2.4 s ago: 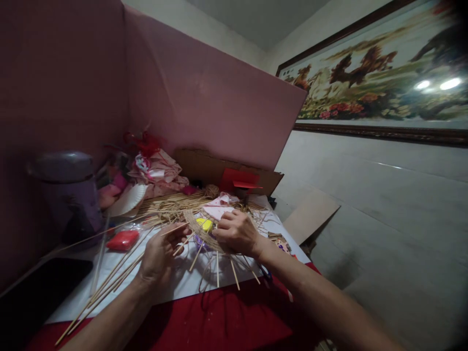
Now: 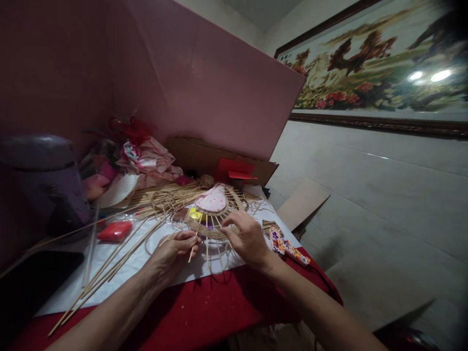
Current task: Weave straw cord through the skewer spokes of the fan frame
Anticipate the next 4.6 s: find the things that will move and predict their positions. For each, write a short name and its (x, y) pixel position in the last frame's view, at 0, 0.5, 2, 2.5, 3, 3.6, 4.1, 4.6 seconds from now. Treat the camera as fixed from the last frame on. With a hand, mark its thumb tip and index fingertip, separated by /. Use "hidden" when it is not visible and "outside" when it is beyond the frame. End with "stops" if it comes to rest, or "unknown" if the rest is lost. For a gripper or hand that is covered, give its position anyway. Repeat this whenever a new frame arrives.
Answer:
floral-patterned hot glue gun: (284, 246) (283, 247) (231, 233) (215, 224) (209, 229) (209, 225) (232, 232) (232, 239)
left hand: (200, 240)/(198, 237) (197, 239)/(196, 233) (203, 231)/(198, 238) stops
right hand: (222, 228)/(224, 229) (293, 262)/(288, 251) (229, 247)/(233, 254) (213, 230)/(215, 230) (207, 233)/(210, 231) (208, 231)/(211, 231) (227, 245)/(229, 246) (226, 249)/(231, 257)

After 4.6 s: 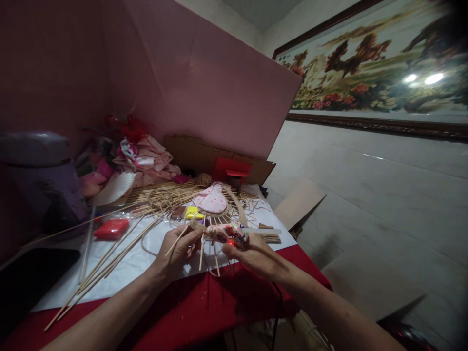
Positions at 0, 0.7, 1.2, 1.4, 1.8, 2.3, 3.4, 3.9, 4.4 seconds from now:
floral-patterned hot glue gun: (227, 235) (227, 234) (228, 233) (228, 235) (227, 238) (226, 241) (241, 227) (279, 244) (280, 251)
left hand: (201, 230)/(204, 233) (201, 228)/(200, 241) stops
right hand: (222, 246)/(227, 253) (222, 245)/(220, 245) (222, 245)/(219, 242) (221, 249)/(218, 247) (221, 249)/(218, 250) (221, 253)/(220, 254) (235, 240)/(230, 236) (284, 248)/(280, 244) (231, 238)/(226, 238)

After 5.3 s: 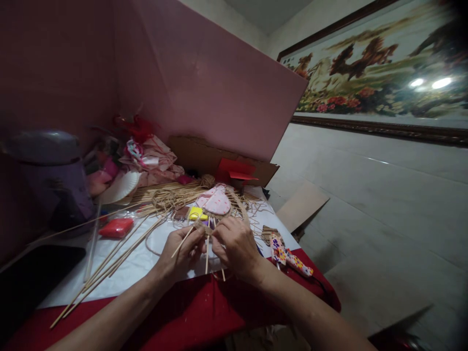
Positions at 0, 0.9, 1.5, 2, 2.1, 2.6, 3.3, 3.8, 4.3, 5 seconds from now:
right hand: (214, 237)/(215, 239) (214, 237)/(215, 240) (216, 237)/(215, 240) (216, 235)/(216, 238) (216, 236)/(215, 238) (213, 238)/(213, 240) (213, 248)/(207, 239) (212, 250)/(206, 240) (213, 242)/(207, 236) (206, 244)/(208, 241)

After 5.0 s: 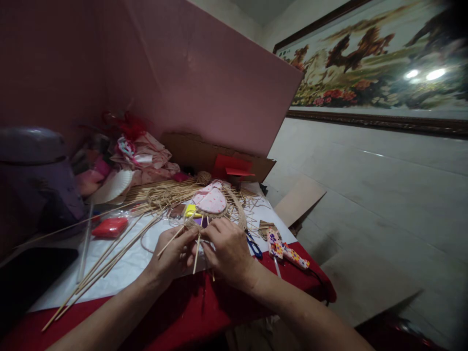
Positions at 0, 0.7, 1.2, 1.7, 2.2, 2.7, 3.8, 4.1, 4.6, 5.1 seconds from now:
right hand: (202, 241)/(204, 238) (201, 240)/(204, 241) (200, 242)/(203, 241) (200, 242)/(201, 240) (200, 239)/(198, 234) (200, 241)/(193, 235) (215, 243)/(200, 228) (213, 244)/(198, 227) (214, 240)/(201, 223) (208, 239)/(201, 227)

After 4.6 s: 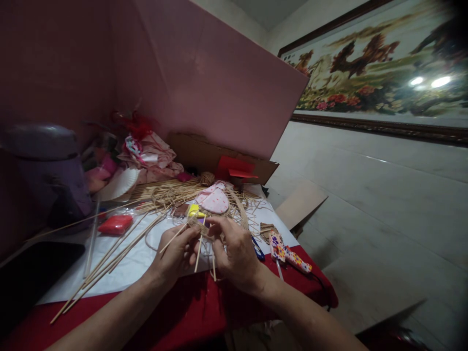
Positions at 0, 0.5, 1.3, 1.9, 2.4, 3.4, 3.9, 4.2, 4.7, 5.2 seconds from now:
woven straw fan frame with skewer spokes and pink center: (216, 214) (216, 214) (216, 214) (216, 215) (216, 215) (218, 217) (220, 216) (219, 219) (221, 225) (222, 226)
left hand: (201, 226)/(197, 239) (201, 226)/(197, 240) (200, 227)/(195, 240) (201, 225)/(196, 240) (201, 226)/(195, 240) (206, 234)/(202, 242) (208, 231)/(205, 243) (216, 235)/(219, 244) (199, 228)/(190, 246) (206, 241)/(196, 260)
right hand: (218, 240)/(206, 223) (212, 238)/(206, 226) (204, 239)/(206, 240) (207, 237)/(206, 237) (205, 242)/(202, 237) (227, 253)/(227, 258) (229, 249)/(233, 251) (237, 248)/(239, 248) (234, 254)/(236, 253) (237, 253)/(238, 252)

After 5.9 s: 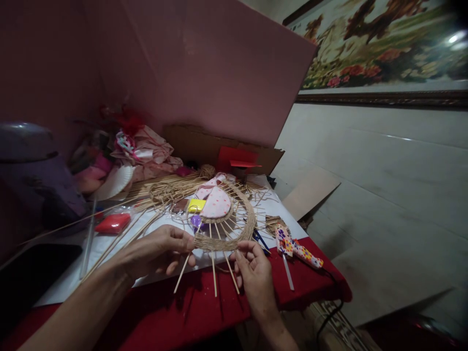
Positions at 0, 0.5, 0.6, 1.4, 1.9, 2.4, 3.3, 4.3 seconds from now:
left hand: (198, 245)/(195, 256) (198, 241)/(195, 256) (199, 240)/(196, 257) (202, 240)/(200, 256) (200, 238)/(199, 239) (201, 235)/(197, 238) (204, 237)/(196, 243) (203, 241)/(198, 241)
right hand: (236, 248)/(239, 248) (241, 254)/(240, 250) (243, 255)/(241, 256) (206, 247)/(205, 244) (211, 243)/(201, 240) (210, 243)/(198, 236) (202, 246)/(203, 246) (228, 240)/(222, 238)

